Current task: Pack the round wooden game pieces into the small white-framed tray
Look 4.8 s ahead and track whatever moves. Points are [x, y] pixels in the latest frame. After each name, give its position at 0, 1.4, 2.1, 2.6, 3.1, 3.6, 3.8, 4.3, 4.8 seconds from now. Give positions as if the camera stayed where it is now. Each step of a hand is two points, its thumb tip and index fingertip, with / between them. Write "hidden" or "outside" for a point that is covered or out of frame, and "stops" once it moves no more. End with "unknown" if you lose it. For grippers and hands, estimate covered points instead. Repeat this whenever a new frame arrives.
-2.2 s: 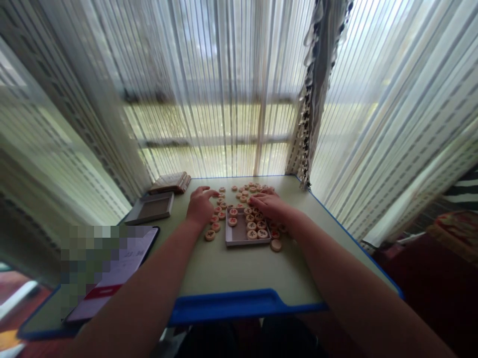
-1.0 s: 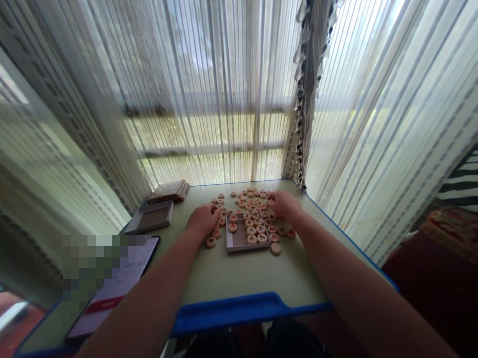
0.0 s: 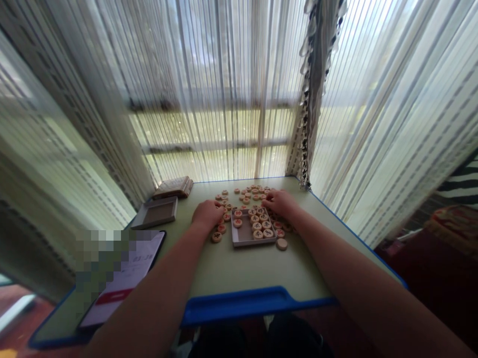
round wooden piece with red character: hidden [241, 205] [241, 202] [238, 215] stops
left hand: [223, 209]/[222, 209] [244, 202]/[242, 204] [246, 202]/[243, 205] [218, 189]/[221, 193] [220, 196]/[218, 201] [222, 197]/[220, 202] [223, 198]/[220, 203] [222, 203]/[220, 206] [223, 212]/[224, 211]
right hand: [263, 202]/[267, 202] [244, 210]/[244, 203] [244, 207]/[241, 203] [242, 219]/[242, 215] [237, 224]/[238, 221] stops

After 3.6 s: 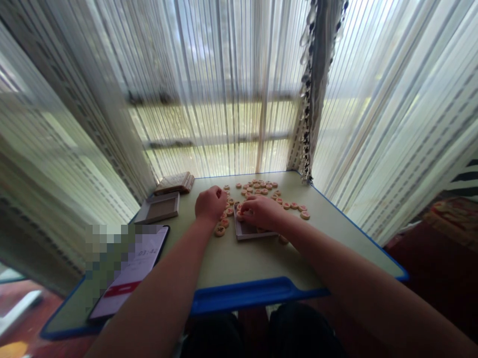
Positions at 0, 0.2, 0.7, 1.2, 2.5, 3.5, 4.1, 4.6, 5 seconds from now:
round wooden piece with red character: hidden hidden hidden hidden [241, 202] [244, 226] stops
left hand: [223, 191]/[222, 196] [224, 192]/[222, 196] [224, 196]/[222, 200] [225, 205]/[226, 205] [239, 202]/[241, 198] [229, 203]/[226, 204] [231, 201]/[227, 204] stops
right hand: [241, 216]/[241, 213] [240, 217]/[242, 214] [240, 216]/[242, 214] [240, 216]/[240, 211] [243, 207]/[243, 201] [246, 228]/[246, 224] [245, 229]/[244, 225] [246, 227]/[244, 225] [247, 222]/[247, 220]

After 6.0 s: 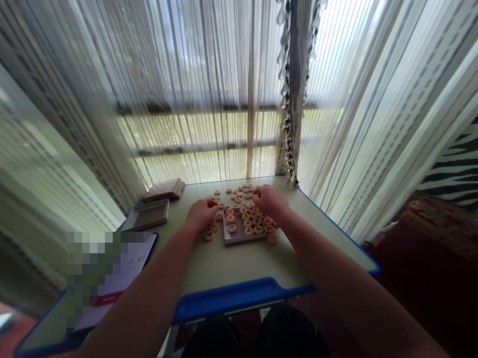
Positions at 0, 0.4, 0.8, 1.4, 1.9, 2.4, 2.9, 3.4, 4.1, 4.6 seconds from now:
round wooden piece with red character: hidden hidden hidden hidden hidden hidden hidden [257, 202] [258, 198] [232, 224]
left hand: [219, 208]/[219, 209] [216, 207]/[218, 202] [218, 206]/[220, 203] [219, 206]/[221, 206] [218, 205]/[220, 208] [215, 205]/[215, 208] [216, 205]/[215, 209] [218, 203]/[218, 206] [219, 204]/[224, 201] [223, 205]/[227, 205]
right hand: [256, 196]/[256, 197] [259, 202]/[251, 200] [264, 205]/[258, 202] [260, 202]/[258, 201] [241, 201]/[236, 197] [257, 200]/[253, 197] [256, 200]/[253, 196] [258, 201]/[254, 196] [256, 197]/[256, 195] [233, 228]/[232, 226]

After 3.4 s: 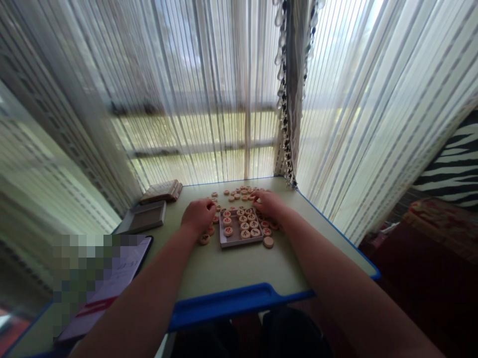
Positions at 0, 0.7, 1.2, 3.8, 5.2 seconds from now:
round wooden piece with red character: [255, 203] [255, 200] [227, 226] stops
round wooden piece with red character: hidden hidden hidden [264, 226] [231, 204]
left hand: [214, 205]/[214, 208] [215, 206]/[220, 203] [219, 207]/[224, 206] [223, 209]/[223, 211] [231, 209]/[232, 205]
right hand: [255, 203]/[251, 197] [253, 198]/[253, 196] [228, 231]/[228, 229] [265, 230]/[271, 229] [234, 208]/[231, 201]

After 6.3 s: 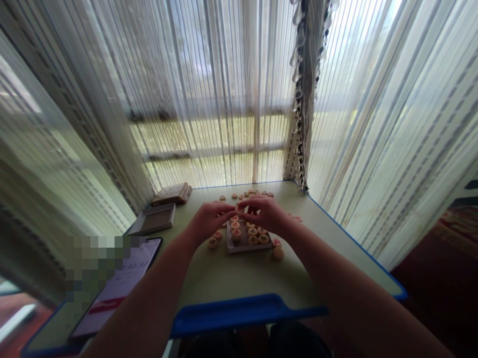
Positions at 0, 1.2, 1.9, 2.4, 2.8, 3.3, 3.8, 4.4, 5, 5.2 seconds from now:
round wooden piece with red character: [239, 209] [236, 239] [237, 239] [236, 242] hidden hidden hidden hidden hidden hidden
round wooden piece with red character: hidden hidden [218, 237] [217, 235] [229, 215] [238, 211] [240, 213] [236, 238] stops
left hand: [237, 215]/[241, 210] [229, 211]/[226, 219] [220, 233]/[215, 233] [217, 235]/[214, 232] [231, 218]/[230, 216] [237, 216]/[239, 211] [234, 211]/[236, 207] [228, 208]/[223, 215] stops
right hand: [241, 215]/[238, 209] [239, 244]/[246, 248] [242, 240]/[247, 243] [245, 225]/[248, 230] [240, 222]/[236, 219] [239, 219]/[236, 211] [240, 222]/[241, 217] [236, 248]/[235, 243] [236, 247]/[235, 244] [240, 242]/[238, 242]

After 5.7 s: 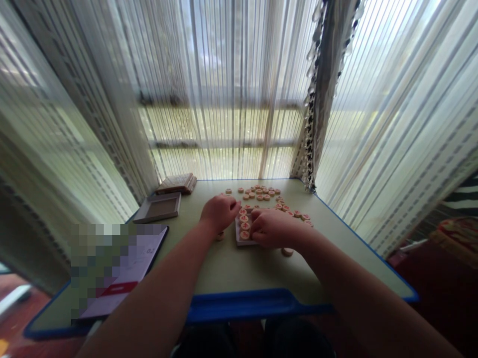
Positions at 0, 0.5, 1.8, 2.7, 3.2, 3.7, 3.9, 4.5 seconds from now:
left hand: [240, 202]/[233, 210] [241, 202]/[234, 210] [241, 203]/[234, 210] [243, 204]/[235, 210] [241, 202]/[235, 208] [225, 189]/[226, 200] stops
right hand: [254, 234]/[256, 240] [254, 236]/[254, 241] [250, 225]/[251, 230] [247, 224]/[247, 225] [248, 218]/[251, 219] [246, 216]/[251, 217] stops

